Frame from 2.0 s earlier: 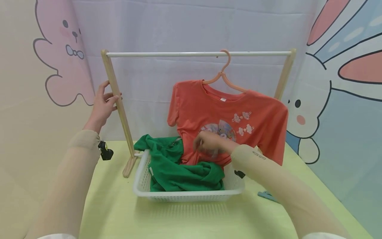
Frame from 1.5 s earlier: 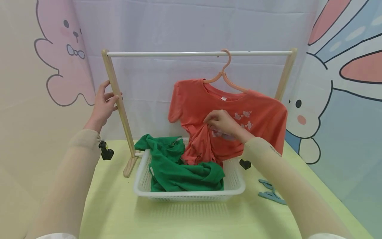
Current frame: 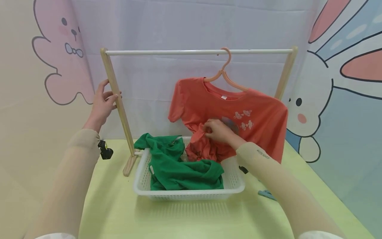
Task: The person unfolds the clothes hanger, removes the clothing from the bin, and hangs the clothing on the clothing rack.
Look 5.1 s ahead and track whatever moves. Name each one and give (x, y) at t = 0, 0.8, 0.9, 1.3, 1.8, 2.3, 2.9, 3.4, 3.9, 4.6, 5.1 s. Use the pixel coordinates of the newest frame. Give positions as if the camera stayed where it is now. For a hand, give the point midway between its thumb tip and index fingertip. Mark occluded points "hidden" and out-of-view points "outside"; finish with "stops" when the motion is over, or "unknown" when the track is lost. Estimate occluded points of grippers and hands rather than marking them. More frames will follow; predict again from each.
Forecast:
coral red T-shirt on an orange hanger: (226, 119) (237, 116) (241, 115) (251, 115) (257, 116) (254, 118) (252, 118) (250, 119) (250, 119) (251, 119) (248, 119)
right hand: (202, 134) (229, 103) (234, 102) (246, 102) (253, 103) (244, 121) (240, 129) (242, 135) (244, 138) (249, 138) (240, 147)

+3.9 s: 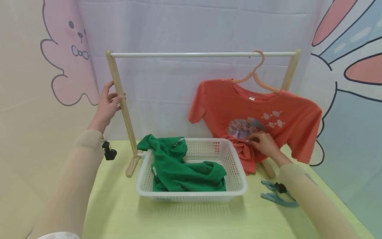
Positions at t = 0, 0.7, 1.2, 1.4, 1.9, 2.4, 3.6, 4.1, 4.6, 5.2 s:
left hand: (117, 87) (117, 87) (117, 87) (117, 87) (117, 87) (118, 92) (120, 116) (132, 139) (138, 158) (139, 169)
right hand: (246, 140) (251, 141) (243, 149) (243, 148) (246, 147) (248, 151) (254, 161) (255, 165) (258, 171) (260, 174)

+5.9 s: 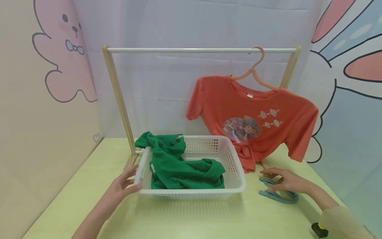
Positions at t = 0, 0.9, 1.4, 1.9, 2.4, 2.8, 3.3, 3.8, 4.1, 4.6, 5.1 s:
light blue folding clothes hanger: (279, 192) (277, 193) (272, 196) (272, 196) (272, 183) (269, 170) (263, 157) (260, 151) (256, 148) (241, 148) (221, 155)
left hand: (139, 175) (139, 176) (139, 176) (139, 176) (139, 176) (139, 176) (139, 176) (141, 173) (141, 173) (141, 173) (152, 159)
right hand: (263, 180) (263, 187) (260, 184) (261, 179) (263, 165) (262, 153) (261, 140) (261, 133) (258, 130) (247, 130) (229, 139)

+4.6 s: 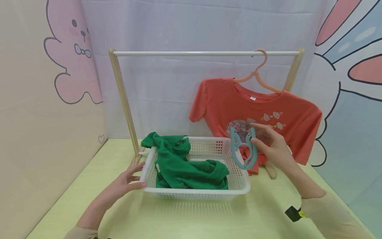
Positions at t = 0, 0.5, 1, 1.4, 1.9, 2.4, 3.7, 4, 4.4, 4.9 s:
light blue folding clothes hanger: (244, 149) (224, 157) (211, 162) (207, 162) (205, 156) (202, 146) (207, 137) (206, 132) (205, 131) (201, 138)
left hand: (144, 173) (155, 160) (189, 145) (196, 143) (186, 135) (169, 126) (171, 141) (174, 142) (177, 144) (185, 153)
right hand: (250, 132) (232, 140) (220, 144) (215, 145) (224, 135) (229, 136) (239, 139) (237, 138) (235, 139) (230, 145)

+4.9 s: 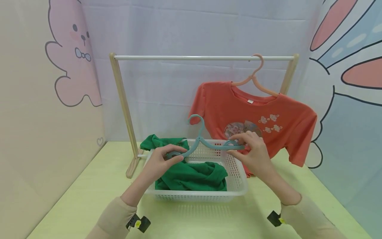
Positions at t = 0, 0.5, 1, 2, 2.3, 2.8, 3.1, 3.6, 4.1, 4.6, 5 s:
light blue folding clothes hanger: (200, 140) (202, 143) (201, 145) (192, 142) (194, 142) (199, 139) (200, 136) (196, 138) (193, 137) (200, 135) (201, 137)
left hand: (184, 155) (185, 156) (184, 158) (174, 156) (176, 157) (180, 151) (182, 148) (178, 150) (175, 148) (182, 145) (183, 147)
right hand: (228, 146) (226, 152) (230, 147) (250, 137) (250, 139) (255, 139) (258, 140) (254, 145) (249, 151) (235, 152) (234, 153)

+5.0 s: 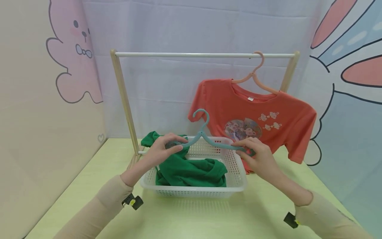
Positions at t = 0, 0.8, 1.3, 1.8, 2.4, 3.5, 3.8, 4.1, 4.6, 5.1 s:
light blue folding clothes hanger: (202, 134) (205, 132) (208, 135) (206, 135) (208, 133) (212, 127) (213, 127) (215, 125) (216, 128) (221, 127)
left hand: (184, 144) (169, 131) (167, 123) (169, 129) (160, 125) (150, 131) (150, 133) (152, 138) (155, 141) (160, 143)
right hand: (234, 151) (239, 149) (241, 150) (240, 150) (242, 147) (247, 141) (247, 141) (248, 140) (240, 141) (237, 137)

